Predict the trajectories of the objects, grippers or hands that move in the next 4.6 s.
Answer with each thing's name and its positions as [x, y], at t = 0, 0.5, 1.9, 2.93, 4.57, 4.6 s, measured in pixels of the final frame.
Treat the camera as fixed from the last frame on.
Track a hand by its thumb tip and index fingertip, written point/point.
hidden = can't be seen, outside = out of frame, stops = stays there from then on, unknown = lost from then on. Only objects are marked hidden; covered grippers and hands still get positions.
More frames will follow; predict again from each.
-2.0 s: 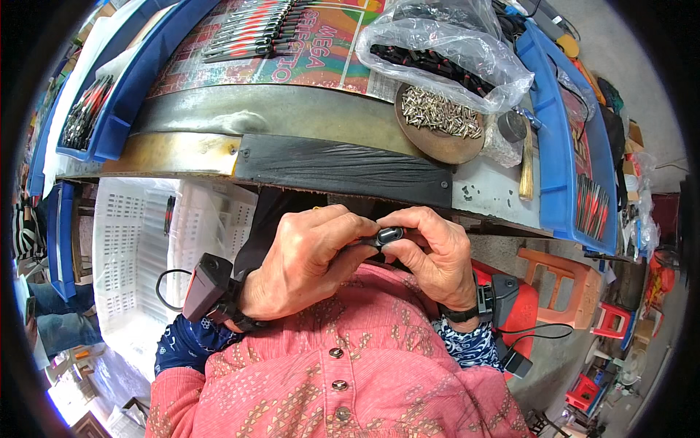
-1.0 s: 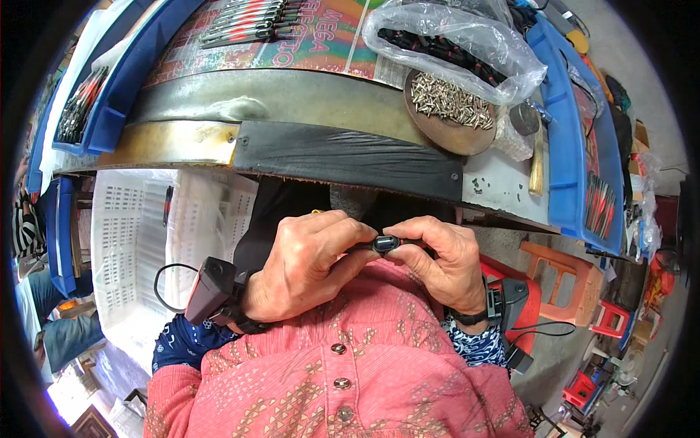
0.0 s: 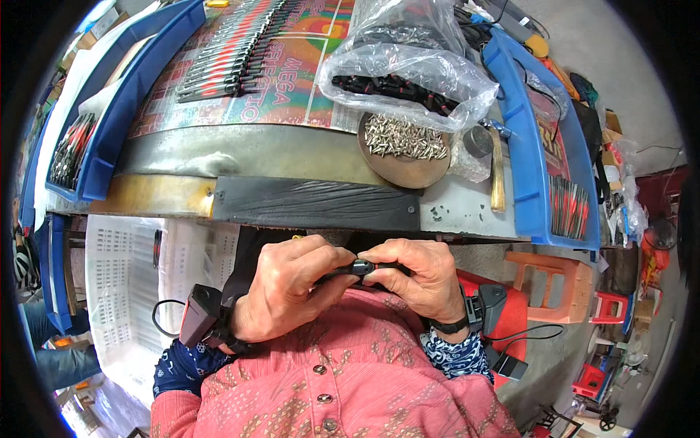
black and red drawing compass: [354, 268] [338, 241] [331, 244] [348, 254] [359, 209] [360, 206]
small silver metal pin: hidden hidden [414, 188] [363, 249] hidden hidden
left hand: [348, 281]/[351, 260] [332, 251]/[334, 232] [330, 255]/[326, 236] [340, 269]/[340, 248] [347, 227]/[342, 207] [346, 225]/[341, 205]
right hand: [364, 278]/[363, 253] [427, 188]/[441, 157] [423, 188]/[425, 182] [365, 249]/[371, 242] [409, 194]/[414, 173] [410, 190]/[415, 167]

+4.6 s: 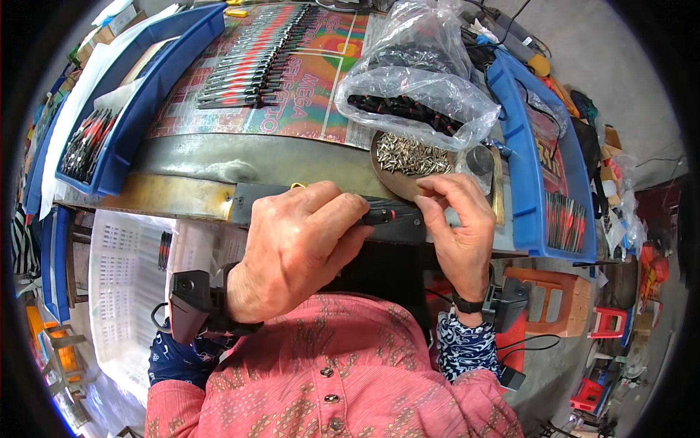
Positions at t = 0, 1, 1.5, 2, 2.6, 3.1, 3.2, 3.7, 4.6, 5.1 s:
black and red drawing compass: [372, 217] [361, 216] [367, 233] [369, 234] [372, 227] [373, 230] [374, 229] [380, 224] [379, 222] [373, 227]
small silver metal screw: hidden [408, 197] [382, 226] [383, 229] hidden hidden hidden hidden hidden hidden
left hand: [358, 234]/[355, 215] [352, 233]/[346, 213] [358, 248]/[354, 228] [361, 250]/[355, 233] [360, 243]/[353, 229] [358, 246]/[362, 225] [360, 243]/[363, 224] [363, 237]/[368, 223] [366, 234]/[364, 226] [364, 240]/[364, 221]
right hand: [416, 204]/[422, 183] [412, 199]/[419, 194] [387, 234]/[396, 228] [387, 238]/[396, 228] [387, 233]/[399, 207] [379, 217]/[376, 223] [379, 217]/[380, 223] [383, 215]/[387, 218] [385, 213]/[382, 210] [399, 218]/[379, 214]

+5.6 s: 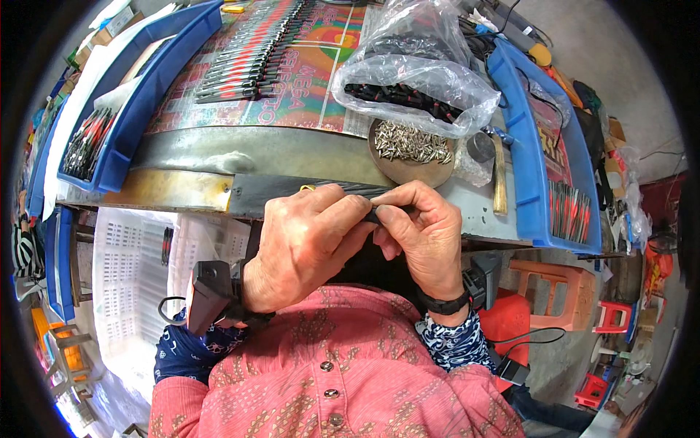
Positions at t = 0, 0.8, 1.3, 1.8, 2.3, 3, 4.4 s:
black and red drawing compass: [372, 215] [235, 63] [239, 31] [254, 24] [102, 40] outside [277, 4]
left hand: [363, 231]/[360, 215] [221, 72]/[229, 56] [227, 37]/[233, 28] [242, 28]/[248, 20] [89, 45]/[99, 31] outside [277, 8]/[283, 0]
right hand: [381, 207]/[375, 204] [399, 199]/[394, 192] [391, 231]/[394, 215] [397, 235]/[401, 219] [402, 236]/[403, 216] [402, 246]/[402, 229] unknown

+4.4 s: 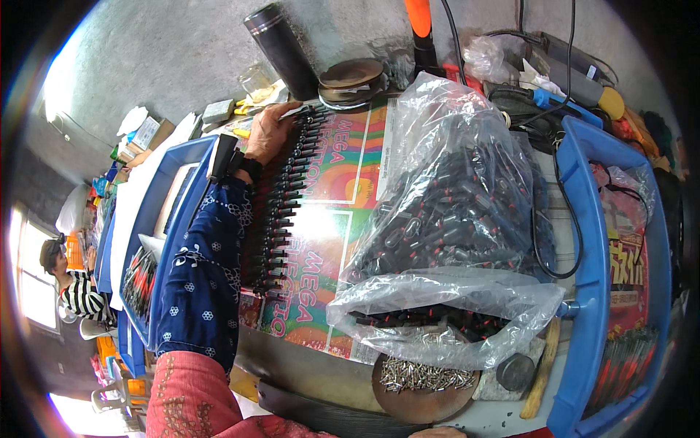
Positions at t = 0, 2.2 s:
left hand: [292, 117]/[296, 105] [165, 255]/[164, 255]

